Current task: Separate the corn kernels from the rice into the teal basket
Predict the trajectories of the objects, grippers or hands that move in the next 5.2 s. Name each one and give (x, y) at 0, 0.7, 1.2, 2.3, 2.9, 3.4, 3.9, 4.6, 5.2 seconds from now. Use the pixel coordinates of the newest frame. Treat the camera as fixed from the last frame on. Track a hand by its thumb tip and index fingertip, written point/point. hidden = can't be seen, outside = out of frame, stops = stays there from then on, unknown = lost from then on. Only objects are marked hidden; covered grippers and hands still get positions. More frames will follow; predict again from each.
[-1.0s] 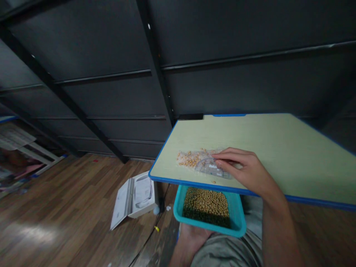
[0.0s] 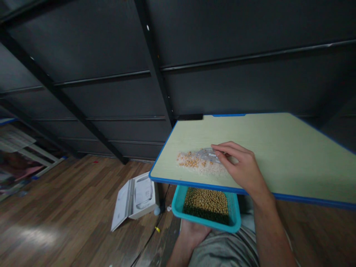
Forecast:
clear plastic protractor: (209, 155) (204, 157) (205, 161) (201, 166) (201, 168) (200, 170) (197, 173) (198, 167) (199, 165)
right hand: (219, 153)/(211, 148) (215, 155)/(206, 152) (214, 157)/(205, 154) (210, 163)/(202, 161) (209, 163)/(201, 161) (208, 164)/(199, 162) (205, 168)/(197, 165) (206, 163)/(196, 160) (207, 162)/(197, 159)

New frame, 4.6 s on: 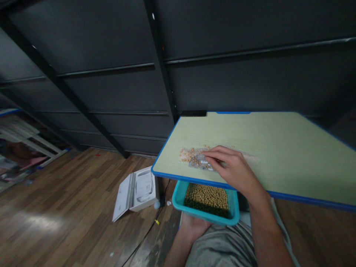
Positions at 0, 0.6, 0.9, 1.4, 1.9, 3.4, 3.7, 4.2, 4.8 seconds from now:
clear plastic protractor: (201, 162) (202, 161) (201, 165) (199, 167) (197, 168) (194, 171) (199, 166) (217, 156) (225, 171)
left hand: (198, 193)/(206, 186) (197, 194)/(204, 185) (197, 193)/(204, 184) (196, 193)/(205, 184) (197, 193)/(203, 184) (190, 193)/(197, 186) (197, 196)/(205, 189) (196, 195)/(202, 192) (195, 194)/(200, 187)
right hand: (209, 159)/(200, 156) (210, 158)/(200, 155) (209, 161)/(199, 158) (207, 163)/(198, 160) (206, 163)/(196, 160) (202, 166)/(192, 163) (207, 161)/(198, 159) (226, 152)/(218, 149) (231, 165)/(224, 164)

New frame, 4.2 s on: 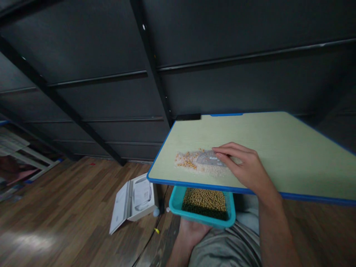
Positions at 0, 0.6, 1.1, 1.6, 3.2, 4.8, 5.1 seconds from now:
clear plastic protractor: (211, 159) (220, 174) (213, 166) (211, 162) (195, 161) (187, 167) (186, 169)
right hand: (220, 155)/(211, 152) (225, 168)/(218, 166) (220, 160)/(211, 160) (218, 158)/(210, 157) (202, 160)/(194, 159) (196, 164)/(186, 162) (195, 166)/(185, 164)

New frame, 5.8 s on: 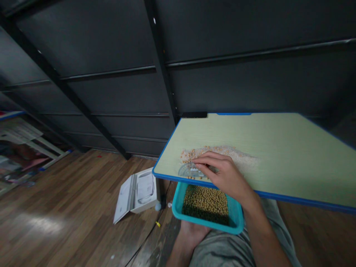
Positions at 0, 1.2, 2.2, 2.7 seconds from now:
clear plastic protractor: (191, 171) (196, 159) (197, 159) (195, 163)
right hand: (199, 165)/(190, 164) (204, 158)/(196, 157) (205, 157)/(197, 155) (203, 159)/(194, 158)

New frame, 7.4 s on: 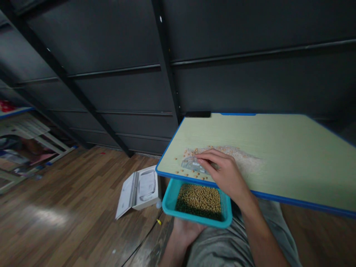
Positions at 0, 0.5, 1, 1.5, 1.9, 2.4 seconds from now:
teal plastic basket: (197, 201) (188, 198) (191, 197) (185, 196) (180, 195) (197, 202)
clear plastic protractor: (193, 164) (187, 168) (185, 163) (176, 155) (167, 168) (210, 165)
left hand: (189, 196)/(200, 191) (179, 195)/(193, 188) (179, 195)/(194, 189) (173, 194)/(186, 194) (169, 194)/(180, 195) (184, 198)/(197, 198)
right hand: (201, 161)/(194, 159) (195, 165)/(188, 163) (192, 159)/(186, 157) (178, 151)/(174, 150) (174, 161)/(166, 163) (218, 159)/(212, 158)

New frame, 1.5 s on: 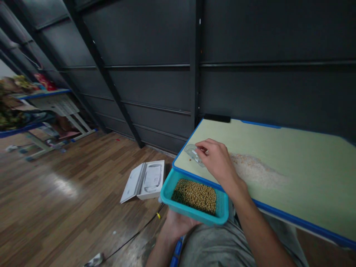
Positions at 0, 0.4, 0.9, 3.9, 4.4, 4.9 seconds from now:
teal plastic basket: (195, 196) (190, 193) (207, 205) (219, 206) (234, 215) (228, 214)
clear plastic protractor: (195, 154) (187, 165) (231, 170) (263, 145) (256, 152) (253, 153)
left hand: (183, 191)/(196, 194) (179, 191)/(190, 193) (194, 197)/(207, 201) (205, 203)/(215, 200) (221, 213)/(230, 213) (215, 207)/(221, 205)
right hand: (198, 150)/(193, 148) (194, 159)/(187, 159) (240, 165)/(234, 164) (270, 144)/(262, 141) (258, 147)/(253, 148) (255, 148)/(250, 149)

